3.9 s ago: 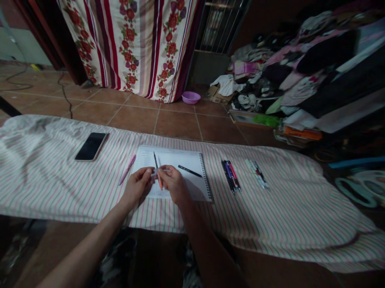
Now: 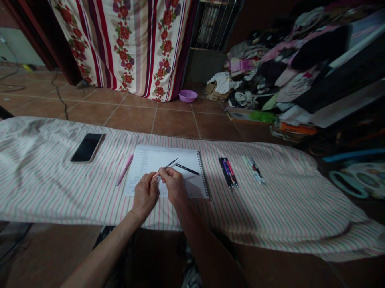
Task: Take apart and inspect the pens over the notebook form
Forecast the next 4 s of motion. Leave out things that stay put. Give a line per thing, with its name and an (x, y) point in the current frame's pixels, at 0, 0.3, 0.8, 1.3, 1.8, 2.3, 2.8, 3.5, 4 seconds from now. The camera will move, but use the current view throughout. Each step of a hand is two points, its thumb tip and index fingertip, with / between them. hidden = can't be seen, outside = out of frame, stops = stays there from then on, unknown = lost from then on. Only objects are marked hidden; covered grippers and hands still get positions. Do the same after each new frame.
left hand: (157, 179)/(160, 174) (155, 178)/(158, 175) (153, 176)/(157, 181) (156, 179)/(155, 174) (154, 178)/(156, 178) (155, 177)/(157, 184) (156, 180)/(157, 178) (156, 180)/(156, 179) (154, 178)/(155, 186)

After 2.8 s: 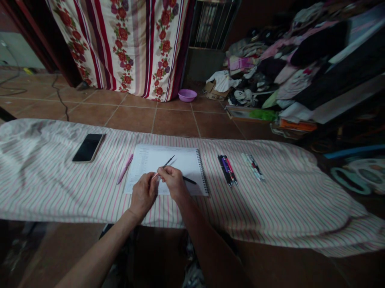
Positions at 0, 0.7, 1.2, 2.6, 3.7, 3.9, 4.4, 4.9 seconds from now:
pen with orange grip and dark refill: (163, 167) (162, 167) (162, 167) (162, 168) (162, 168) (162, 168) (154, 160) (167, 160)
left hand: (156, 178)/(157, 177) (156, 178)/(156, 177) (154, 176)/(155, 184) (155, 179)/(153, 177) (153, 179)/(154, 182) (153, 179)/(154, 183) (153, 170)/(155, 170) (152, 167)/(154, 167)
right hand: (159, 168)/(162, 176) (158, 168)/(162, 176) (158, 168)/(162, 177) (158, 168)/(161, 177) (158, 168)/(162, 177) (158, 168)/(161, 177) (156, 168)/(155, 165) (163, 165)/(162, 167)

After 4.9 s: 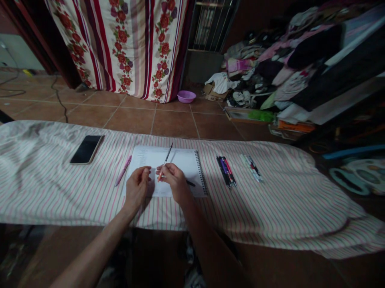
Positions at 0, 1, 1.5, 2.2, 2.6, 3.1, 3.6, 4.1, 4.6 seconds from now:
pen with orange grip and dark refill: (165, 162) (148, 169) (148, 169) (146, 168) (150, 170) stops
black pen barrel: (188, 182) (188, 182) (188, 182) (188, 182) (184, 180) (205, 171) (197, 169) (196, 169) (183, 168)
right hand: (162, 167)/(160, 168) (159, 172)/(156, 177) (157, 172)/(155, 173) (162, 173)/(163, 172) (184, 182)/(182, 181) (205, 172)/(206, 168) (197, 169)/(197, 167) (193, 168)/(193, 165) (181, 171)/(178, 171)

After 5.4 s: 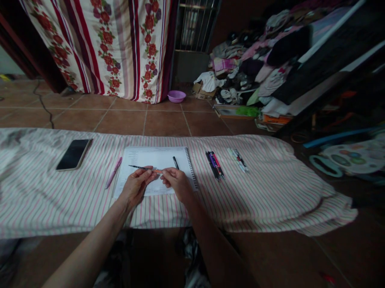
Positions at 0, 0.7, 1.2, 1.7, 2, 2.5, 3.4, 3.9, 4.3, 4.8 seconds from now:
pen with orange grip and dark refill: (148, 169) (149, 173) (151, 175) (153, 176) (152, 179) (153, 177) (153, 179) (152, 177) stops
left hand: (151, 172)/(151, 169) (141, 171)/(138, 164) (148, 179)/(150, 174) (150, 181)/(151, 183) (150, 182)/(152, 183) (151, 178)/(154, 179) (149, 181)/(152, 181) (148, 178)/(149, 179) stops
right hand: (162, 171)/(161, 174) (162, 172)/(162, 172) (156, 171)/(157, 173) (155, 170)/(155, 175) (154, 171)/(155, 177) (154, 170)/(157, 176) (153, 171)/(155, 177) (152, 170)/(153, 176) stops

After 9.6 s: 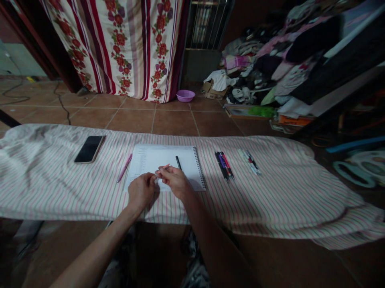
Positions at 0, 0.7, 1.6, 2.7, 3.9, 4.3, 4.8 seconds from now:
pen with orange grip and dark refill: (159, 174) (161, 172) (161, 171) (160, 171) (165, 166) (169, 162) (167, 165)
right hand: (159, 168)/(159, 171) (159, 170)/(158, 169) (160, 167)/(160, 170) (159, 169)/(158, 168) (164, 164)/(163, 166) (166, 164)/(164, 163) (164, 169)/(163, 166)

